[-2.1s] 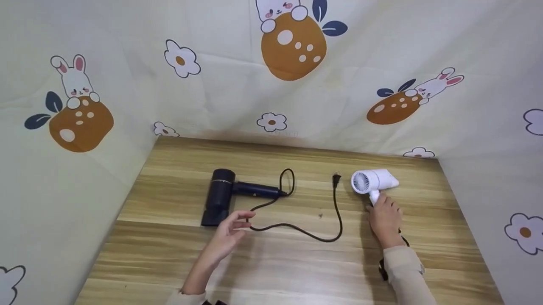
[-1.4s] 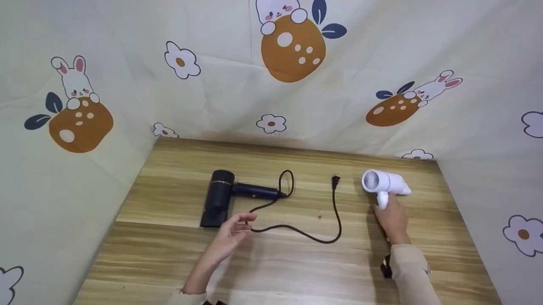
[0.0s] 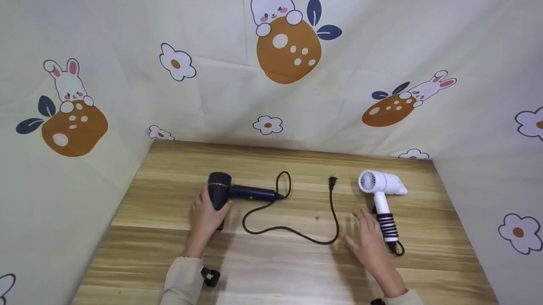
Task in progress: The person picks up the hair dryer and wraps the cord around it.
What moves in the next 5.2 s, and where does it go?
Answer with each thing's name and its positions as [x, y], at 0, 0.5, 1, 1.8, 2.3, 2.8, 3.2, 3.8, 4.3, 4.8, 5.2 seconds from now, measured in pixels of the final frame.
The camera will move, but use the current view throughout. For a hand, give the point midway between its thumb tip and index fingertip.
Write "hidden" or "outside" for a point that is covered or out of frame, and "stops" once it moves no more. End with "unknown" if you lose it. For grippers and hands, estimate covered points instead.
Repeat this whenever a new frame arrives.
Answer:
black hair dryer with gold ring: [228, 191] [228, 191] [230, 191] [254, 205] [263, 221] [259, 215] [254, 211] [255, 218] [261, 225] [256, 215] [249, 205]
left hand: [214, 195] [212, 194] [213, 197] [237, 211] [247, 223] [242, 219] [236, 214] [237, 220] [241, 225] [236, 221] [232, 212]
right hand: [346, 226] [333, 248] [334, 247] [346, 206] [329, 209] [305, 228] [314, 238] [325, 227] [330, 225] [323, 227] [313, 234]

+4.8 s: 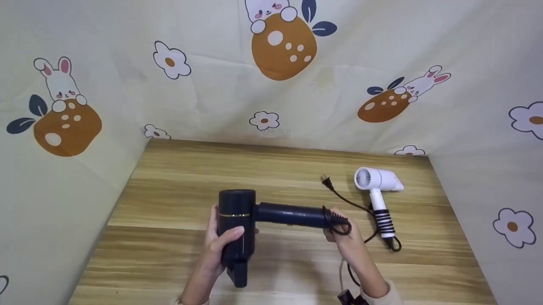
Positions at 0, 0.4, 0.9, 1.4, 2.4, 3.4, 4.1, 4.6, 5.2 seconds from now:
black hair dryer with gold ring: [253, 213] [245, 203] [250, 208] [264, 221] [264, 224] [246, 201] [258, 210] [265, 222] [265, 222]
left hand: [233, 219] [228, 211] [233, 212] [248, 221] [245, 224] [230, 209] [241, 213] [248, 222] [248, 222]
right hand: [320, 224] [310, 231] [316, 232] [328, 224] [332, 205] [303, 228] [317, 219] stops

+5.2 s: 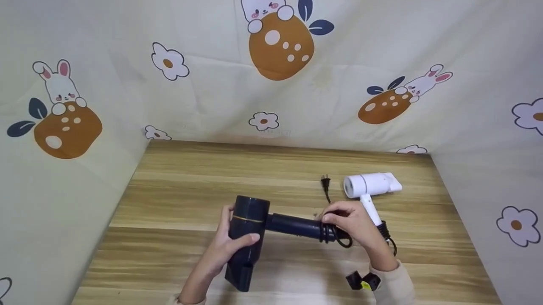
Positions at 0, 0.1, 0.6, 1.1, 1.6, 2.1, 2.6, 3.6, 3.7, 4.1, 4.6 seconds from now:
black hair dryer with gold ring: [264, 222] [264, 223] [261, 222] [255, 213] [247, 204] [250, 207] [261, 216] [268, 230] [268, 229] [263, 221] [261, 211]
left hand: [247, 223] [247, 224] [242, 223] [236, 217] [231, 211] [234, 213] [244, 217] [249, 228] [248, 227] [244, 222] [245, 216]
right hand: [318, 219] [318, 220] [317, 218] [313, 217] [290, 225] [299, 232] [311, 226] [321, 232] [322, 229] [316, 220] [305, 217]

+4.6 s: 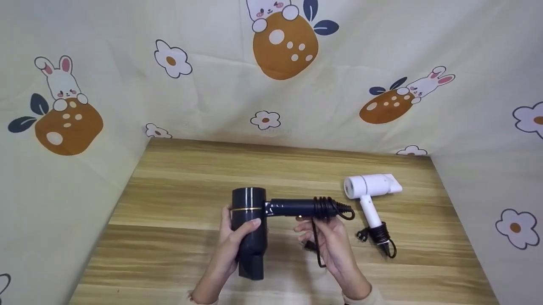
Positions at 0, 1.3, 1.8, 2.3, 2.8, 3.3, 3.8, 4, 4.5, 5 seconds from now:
black hair dryer with gold ring: [263, 209] [267, 212] [272, 220] [273, 225] [272, 224] [271, 215] [269, 210] [266, 205] [262, 205] [272, 215]
left hand: [246, 214] [250, 212] [257, 220] [257, 223] [255, 224] [253, 218] [251, 213] [249, 210] [246, 209] [256, 215]
right hand: [307, 216] [315, 225] [316, 226] [317, 231] [321, 223] [321, 217] [310, 219] [302, 226] [292, 244] [317, 228]

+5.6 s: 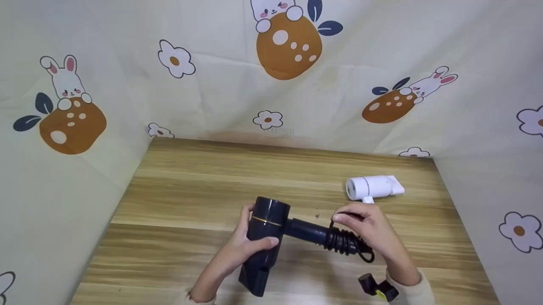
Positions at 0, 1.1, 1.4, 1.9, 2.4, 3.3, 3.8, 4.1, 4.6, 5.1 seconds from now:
black hair dryer with gold ring: [283, 226] [272, 212] [272, 211] [274, 214] [281, 222] [288, 241] [297, 246] [335, 218] [425, 197] [427, 204]
left hand: [266, 225] [253, 216] [253, 213] [257, 214] [266, 220] [273, 234] [283, 236] [275, 223] [262, 230] [264, 237]
right hand: [331, 221] [310, 235] [308, 238] [309, 243] [309, 243] [309, 253] [309, 256] [341, 237] [418, 216] [420, 222]

